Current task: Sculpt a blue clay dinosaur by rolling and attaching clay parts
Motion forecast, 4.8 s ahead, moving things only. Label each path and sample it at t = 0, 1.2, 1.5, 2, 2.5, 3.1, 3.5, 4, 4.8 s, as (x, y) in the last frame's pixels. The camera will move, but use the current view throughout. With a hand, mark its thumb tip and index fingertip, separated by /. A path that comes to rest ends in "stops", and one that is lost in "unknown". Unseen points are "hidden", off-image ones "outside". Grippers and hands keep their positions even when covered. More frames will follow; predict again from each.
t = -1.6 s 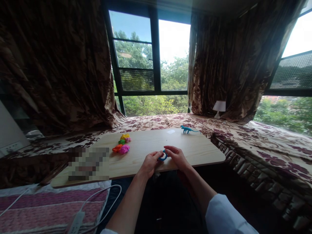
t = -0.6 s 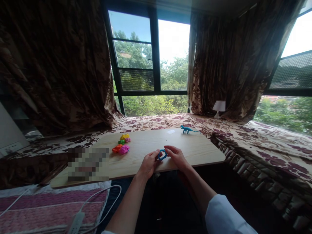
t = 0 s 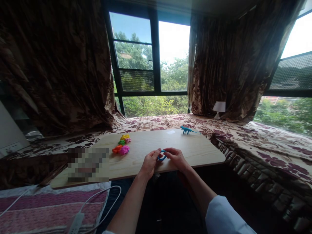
blue clay dinosaur: (186, 130) (186, 130) (186, 130) (184, 128) (169, 130) (157, 139) stops
long blue clay strip: (162, 155) (160, 153) (159, 148) (157, 141) (152, 137) (151, 136) (151, 135) stops
left hand: (161, 151)/(162, 153) (159, 148)/(159, 149) (158, 144)/(158, 144) (155, 139)/(155, 139) (150, 137)/(149, 136) (149, 134)/(150, 135) (150, 133)/(150, 134) stops
right hand: (166, 153)/(164, 150) (169, 148)/(167, 145) (186, 134)/(185, 132) (185, 127)/(185, 125) (170, 129)/(168, 128) (160, 139)/(158, 136) stops

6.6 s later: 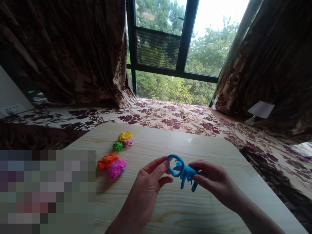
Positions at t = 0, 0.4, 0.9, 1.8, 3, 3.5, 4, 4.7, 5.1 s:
blue clay dinosaur: (188, 173) (187, 177) (189, 176) (189, 180) (187, 185) (188, 176) (213, 206) (235, 167) (226, 172)
long blue clay strip: (175, 166) (178, 174) (181, 176) (180, 182) (182, 181) (181, 174) (203, 203) (230, 165) (221, 169)
left hand: (169, 164)/(170, 159) (174, 165)/(177, 164) (176, 169)/(179, 167) (179, 181)/(182, 172) (176, 169)/(183, 174) (191, 183)/(185, 165) (187, 206)/(189, 188) (168, 213)/(173, 212) (169, 212)/(173, 211)
right hand: (196, 177)/(190, 167) (196, 182)/(191, 171) (197, 181)/(192, 170) (197, 182)/(191, 173) (195, 189)/(188, 178) (196, 182)/(191, 170) (232, 221)/(218, 192) (245, 167)/(239, 158) (238, 169)/(235, 162)

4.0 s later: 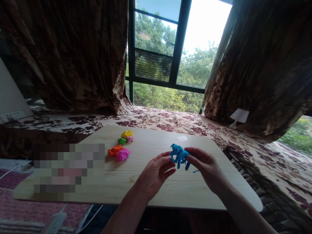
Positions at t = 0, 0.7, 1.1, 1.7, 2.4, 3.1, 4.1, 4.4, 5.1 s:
blue clay dinosaur: (182, 155) (206, 150) (203, 156) (200, 154) (180, 186) (184, 196) (185, 183) (183, 182) (200, 164)
long blue clay strip: (177, 155) (202, 147) (199, 154) (197, 150) (174, 179) (171, 183) (174, 176) (171, 177) (165, 173)
left hand: (170, 158)/(172, 153) (161, 175)/(164, 175) (161, 175)/(164, 176) (162, 176)/(165, 175) (166, 181)/(170, 176) (165, 188)/(166, 177) (168, 187)/(166, 177) (169, 185)/(167, 171) (160, 178)/(159, 172)
right hand: (189, 157)/(186, 150) (210, 147)/(208, 142) (209, 152)/(208, 148) (206, 150)/(204, 146) (188, 186)/(183, 172) (192, 198)/(184, 182) (190, 178)/(184, 170) (189, 178)/(185, 169) (205, 159)/(204, 154)

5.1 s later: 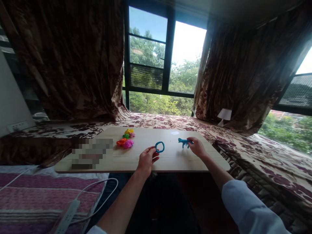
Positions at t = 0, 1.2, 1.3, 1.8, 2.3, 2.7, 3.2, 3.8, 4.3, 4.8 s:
long blue clay strip: (160, 147) (165, 158) (165, 157) (163, 156) (168, 154) (168, 157) (168, 159) (166, 159) (164, 159) (163, 159)
left hand: (157, 149)/(156, 147) (164, 158)/(164, 158) (164, 158)/(164, 157) (164, 157)/(164, 159) (147, 140)/(146, 137) (165, 157)/(166, 155) (166, 160)/(167, 159) (153, 156)/(155, 155) stops
right hand: (188, 139)/(188, 137) (167, 165)/(163, 150) (167, 162)/(161, 155) (167, 153)/(164, 153) (169, 155)/(166, 151) (171, 158)/(166, 153) (172, 156)/(169, 154) (161, 169)/(163, 155) (161, 177)/(163, 155) (165, 183)/(163, 156)

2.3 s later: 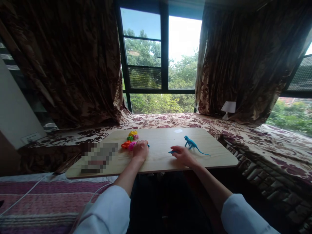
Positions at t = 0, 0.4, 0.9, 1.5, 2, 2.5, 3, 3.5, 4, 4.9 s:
long blue clay strip: (172, 152) (172, 155) (172, 158) (170, 158) (167, 158) (167, 158) (166, 158) (167, 158) (167, 157) (171, 157)
left hand: (150, 140)/(149, 137) (169, 155)/(170, 154) (170, 158)/(171, 157) (157, 156)/(158, 155) (157, 156)/(158, 154) (157, 156)/(159, 154) (157, 157)/(159, 155) (156, 157)/(159, 155) (157, 158)/(159, 155) (168, 158)/(170, 155)
right hand: (173, 153)/(169, 149) (175, 156)/(169, 152) (176, 154)/(172, 152) (166, 168)/(167, 154) (166, 176)/(167, 154) (171, 182)/(167, 155) (174, 181)/(167, 156) (174, 182)/(167, 156) (177, 183)/(168, 156) (176, 180)/(174, 154)

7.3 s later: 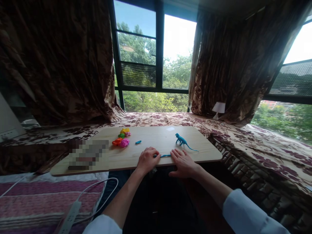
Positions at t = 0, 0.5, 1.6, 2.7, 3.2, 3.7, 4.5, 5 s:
right hand: (171, 177)/(171, 153) (174, 176)/(171, 153) (184, 169)/(176, 156) (179, 174)/(171, 157) (179, 174)/(170, 156) (183, 169)/(173, 154) (172, 170)/(163, 156) (174, 172)/(165, 156)

